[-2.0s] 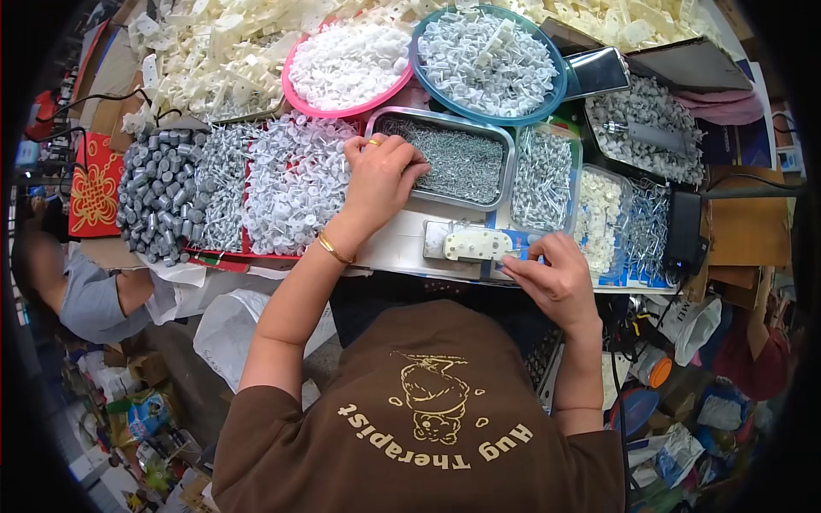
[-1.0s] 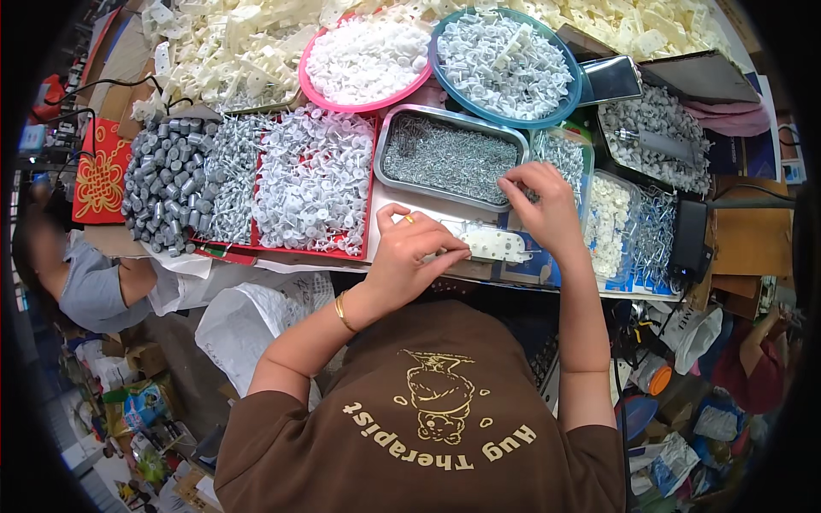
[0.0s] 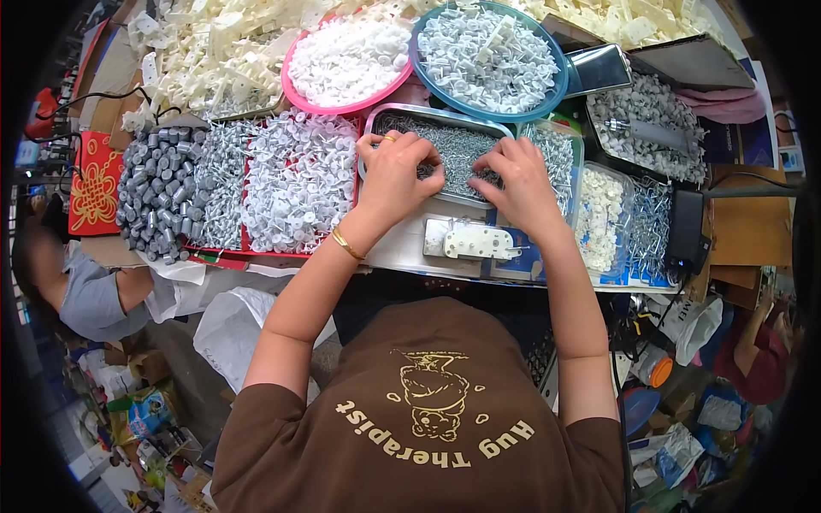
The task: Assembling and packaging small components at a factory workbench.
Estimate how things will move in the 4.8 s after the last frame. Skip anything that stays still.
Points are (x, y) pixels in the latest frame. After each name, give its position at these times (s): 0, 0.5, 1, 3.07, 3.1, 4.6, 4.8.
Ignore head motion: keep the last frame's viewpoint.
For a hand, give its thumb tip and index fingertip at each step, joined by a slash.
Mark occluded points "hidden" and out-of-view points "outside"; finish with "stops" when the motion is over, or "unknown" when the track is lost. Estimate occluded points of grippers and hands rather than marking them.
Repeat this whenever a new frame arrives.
grey electric screwdriver: (655, 133) (655, 133) (655, 133) (633, 269) (630, 268) (567, 194) (535, 221)
assembled cream plastic gearbox: (478, 241) (478, 241) (478, 241) (505, 246) (505, 246) (477, 242) (459, 245)
left hand: (440, 171)/(433, 168) (472, 264)/(481, 259) (447, 179)/(441, 172) (500, 269)/(497, 263) (500, 269)/(497, 263) (465, 264)/(449, 232) (468, 259)/(450, 231)
right hand: (478, 178)/(485, 172) (487, 176)/(497, 176) (520, 224)/(521, 219) (624, 253)/(577, 228) (621, 256)/(576, 231) (508, 179)/(506, 188) (471, 236)/(478, 214)

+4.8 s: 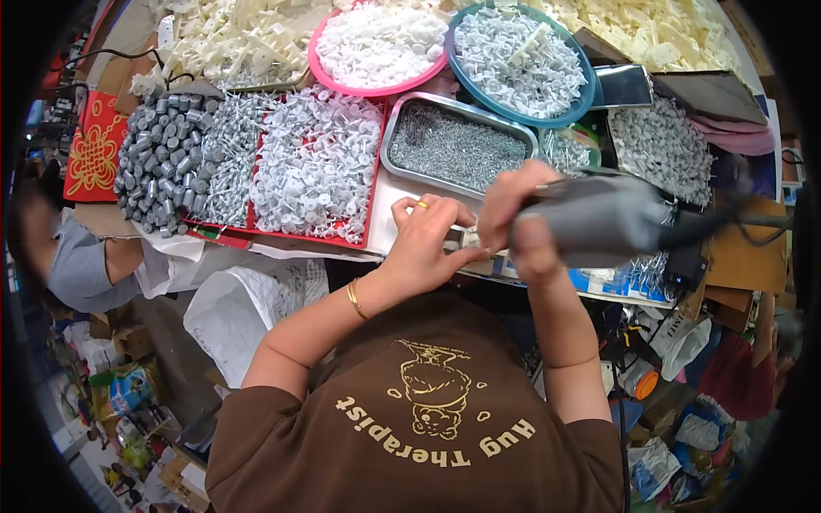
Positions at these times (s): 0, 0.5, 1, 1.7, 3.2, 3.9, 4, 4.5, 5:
grey electric screwdriver: (593, 221) (541, 248) (586, 250) (681, 147) (673, 153) stops
assembled cream plastic gearbox: (473, 239) (475, 237) (477, 235) (316, 257) hidden hidden hidden hidden hidden
cream plastic gearbox base shell: hidden hidden hidden hidden (213, 93) (428, 174) (496, 228) (507, 237) (515, 242)
bent metal axle rod: hidden hidden hidden hidden hidden (661, 207) (653, 192) (527, 231) (516, 241)
left hand: (482, 254)/(467, 223) (472, 254)/(471, 227) (476, 255)/(475, 224) (277, 256)/(300, 226) (200, 115)/(206, 117) (392, 173)/(397, 156) (456, 226)/(463, 210) (479, 249)/(483, 232) (485, 253)/(482, 236)
right hand: (514, 229)/(513, 209) (462, 273)/(480, 243) (483, 262)/(505, 233) (703, 167)/(693, 151) (647, 221)/(653, 209) (666, 209)/(667, 207) (662, 197)/(658, 193) (555, 227)/(545, 232) (485, 286)/(502, 273)

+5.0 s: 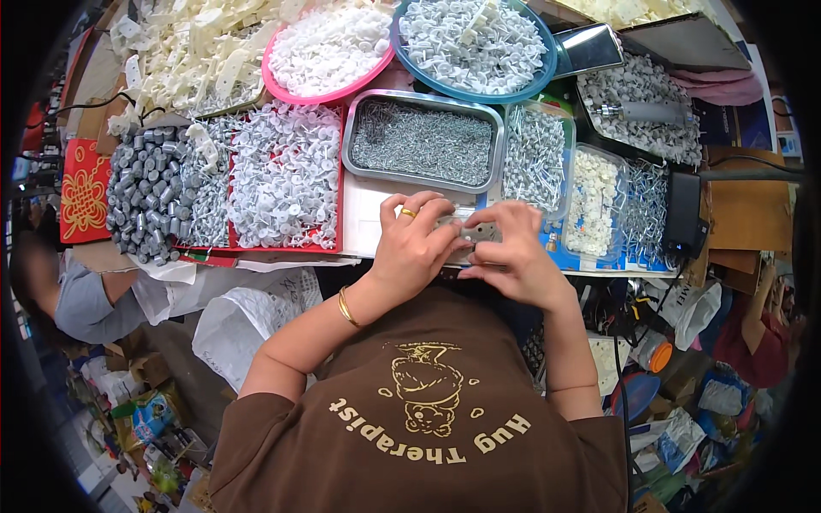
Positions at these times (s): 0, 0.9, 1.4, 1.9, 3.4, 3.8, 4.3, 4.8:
cream plastic gearbox base shell: (477, 232) (439, 231) stops
bent metal axle rod: (489, 229) (469, 253) stops
small white plastic gear: hidden hidden hidden (529, 64) (452, 186) (427, 182) hidden hidden
left hand: (461, 244)/(455, 228) (281, 151)/(277, 149) (369, 187)/(373, 172) (464, 233)/(465, 218) (419, 182)/(424, 183) (404, 181)/(410, 180) (456, 232)/(449, 224) (458, 229)/(451, 222)
right hand: (465, 279)/(481, 264) (521, 184)/(522, 168) (480, 230)/(485, 227) (527, 65)/(535, 63) (459, 185)/(465, 177) (437, 179)/(444, 171) (416, 120)/(424, 112) (453, 153)/(455, 143)

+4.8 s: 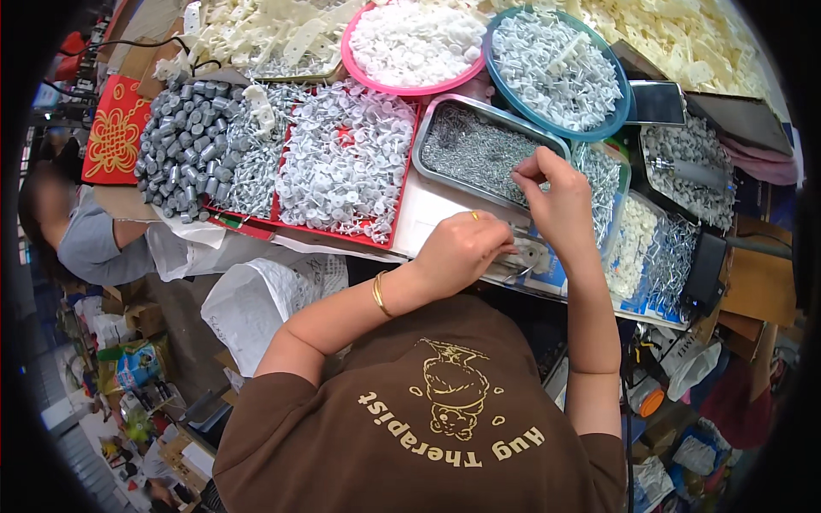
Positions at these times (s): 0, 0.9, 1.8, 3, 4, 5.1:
left hand: (512, 251)/(508, 243) (518, 256)/(517, 243) (447, 144)/(446, 130) (497, 269)/(497, 261) (262, 170)/(256, 172) (417, 183)/(430, 182)
right hand: (522, 177)/(526, 168) (535, 186)/(537, 175) (538, 196)/(539, 188) (517, 261)/(514, 240) (666, 147)/(674, 147) (529, 277)/(535, 274)

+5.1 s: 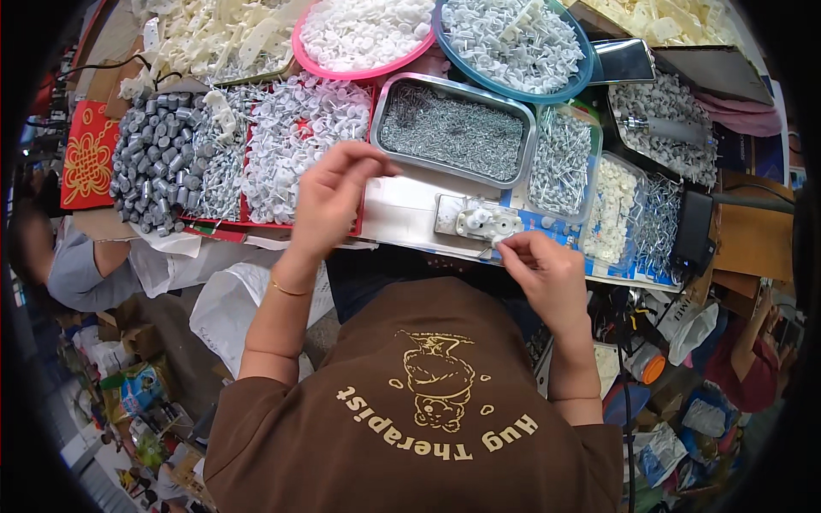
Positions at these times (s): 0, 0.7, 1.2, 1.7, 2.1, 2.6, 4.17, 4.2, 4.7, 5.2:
cream perforated gearbox cover: (522, 22) (522, 22) (522, 22) (546, 34) (566, 156) (594, 184) (488, 228) (488, 226) stops
left hand: (375, 163)/(388, 161) (446, 218)/(460, 209) (462, 235)/(463, 218) (220, 156)/(210, 143) (226, 142)/(211, 131) (501, 245)/(513, 220) (457, 239)/(457, 210) (459, 242)/(459, 207) (461, 244)/(474, 204) (475, 241)/(481, 202)
right hand: (505, 248)/(510, 245) (493, 229)/(499, 218) (512, 123)/(518, 113) (554, 45)/(557, 37) (588, 166)/(591, 137) (589, 188)/(576, 165) (489, 240)/(493, 208) (489, 241)/(492, 209) (490, 240)/(493, 208) (512, 246)/(516, 214)

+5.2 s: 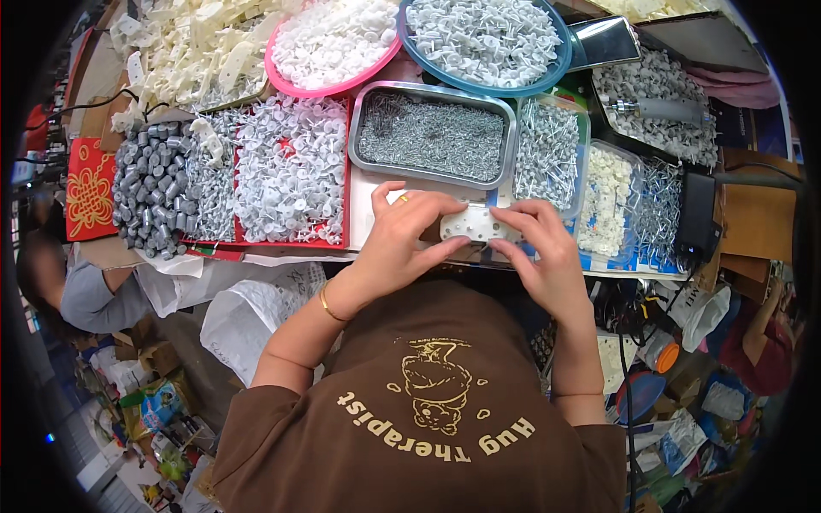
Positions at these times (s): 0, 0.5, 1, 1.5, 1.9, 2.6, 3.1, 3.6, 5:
left hand: (460, 245)/(461, 205) (459, 246)/(456, 212) (467, 251)/(479, 203) (448, 240)/(460, 209) (445, 239)/(460, 210) (466, 243)/(454, 213) (445, 238)/(459, 209) (424, 152)/(416, 147) (438, 221)/(440, 215)
right hand: (498, 248)/(499, 215) (498, 244)/(497, 213) (500, 243)/(496, 212) (495, 241)/(495, 213) (479, 274)/(492, 251) (522, 230)/(521, 229) (601, 212)/(608, 206) (555, 236)/(561, 221) (482, 153)/(490, 151)

